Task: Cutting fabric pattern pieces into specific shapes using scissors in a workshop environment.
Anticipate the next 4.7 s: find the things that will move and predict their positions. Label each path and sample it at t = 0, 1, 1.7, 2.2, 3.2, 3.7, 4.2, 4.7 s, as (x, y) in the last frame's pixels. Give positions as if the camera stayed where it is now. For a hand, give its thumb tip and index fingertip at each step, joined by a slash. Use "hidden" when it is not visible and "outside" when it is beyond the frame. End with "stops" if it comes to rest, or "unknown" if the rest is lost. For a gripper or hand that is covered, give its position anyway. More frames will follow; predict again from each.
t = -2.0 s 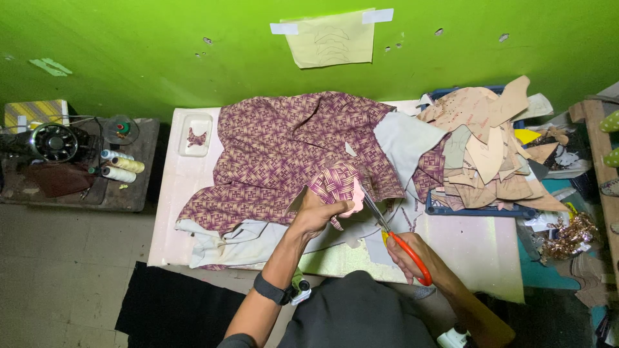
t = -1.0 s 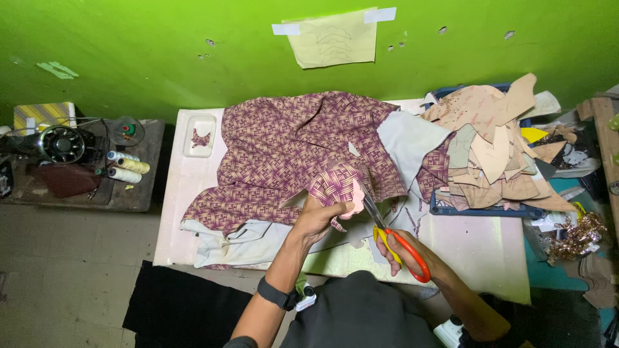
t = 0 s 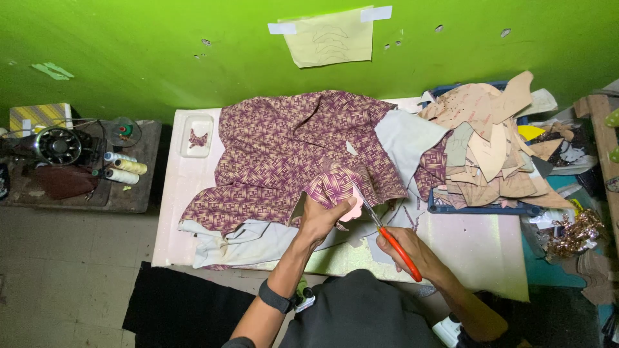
orange and yellow handled scissors: (383, 230) (381, 227) (385, 229) (418, 240) (367, 175) (365, 176) (362, 189) (371, 231)
pink scalloped pattern template: (354, 205) (358, 206) (352, 212) (338, 207) (325, 210) (320, 199) (310, 200) (285, 205)
purple and beige patterned fabric: (300, 159) (299, 160) (297, 163) (298, 159) (280, 162) (285, 162) (283, 166) (283, 167)
left hand: (353, 202)/(348, 190) (357, 200)/(351, 188) (353, 207)/(348, 189) (340, 201)/(340, 179) (312, 205)/(317, 192) (328, 204)/(327, 203) (314, 203)/(306, 197) (291, 206)/(285, 203)
right hand: (377, 237)/(389, 251) (383, 231)/(388, 254) (386, 232)/(395, 256) (407, 257)/(425, 264) (343, 197)/(356, 193) (340, 192)/(352, 193) (343, 203)/(356, 210) (363, 243)/(377, 247)

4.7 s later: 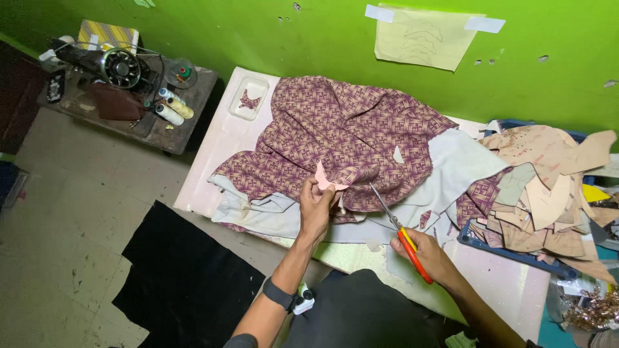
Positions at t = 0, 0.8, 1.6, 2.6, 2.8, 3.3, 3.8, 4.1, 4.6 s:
orange and yellow handled scissors: (402, 233) (384, 237) (377, 225) (391, 227) (394, 227) (402, 229) stops
pink scalloped pattern template: (327, 183) (328, 181) (327, 181) (335, 179) (336, 180) (342, 181) (348, 183) (352, 186) (355, 188)
left hand: (333, 186)/(327, 181) (336, 185)/(331, 179) (336, 187)/(330, 182) (342, 187)/(337, 181) (344, 187)/(339, 182) (347, 189)/(340, 184) (352, 192)/(345, 186) (356, 195)/(348, 190) (358, 197)/(351, 191)
right hand: (392, 242)/(403, 250) (388, 235)/(385, 259) (376, 226)/(378, 249) (386, 232)/(402, 247) (390, 232)/(406, 246) (398, 237)/(417, 249) (400, 240)/(420, 250) (396, 240)/(417, 250) (394, 240)/(418, 247)

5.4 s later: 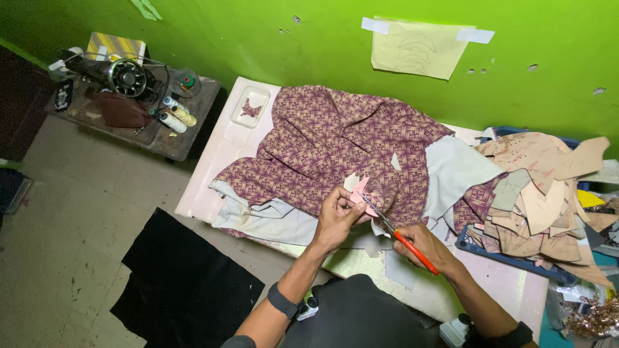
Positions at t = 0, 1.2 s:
orange and yellow handled scissors: (397, 235) (452, 233)
pink scalloped pattern template: (359, 194) (383, 172)
purple and beige patterned fabric: (336, 154) (354, 139)
left hand: (363, 204)/(357, 199) (386, 180)/(380, 168)
right hand: (392, 246)/(412, 250) (445, 241)/(459, 243)

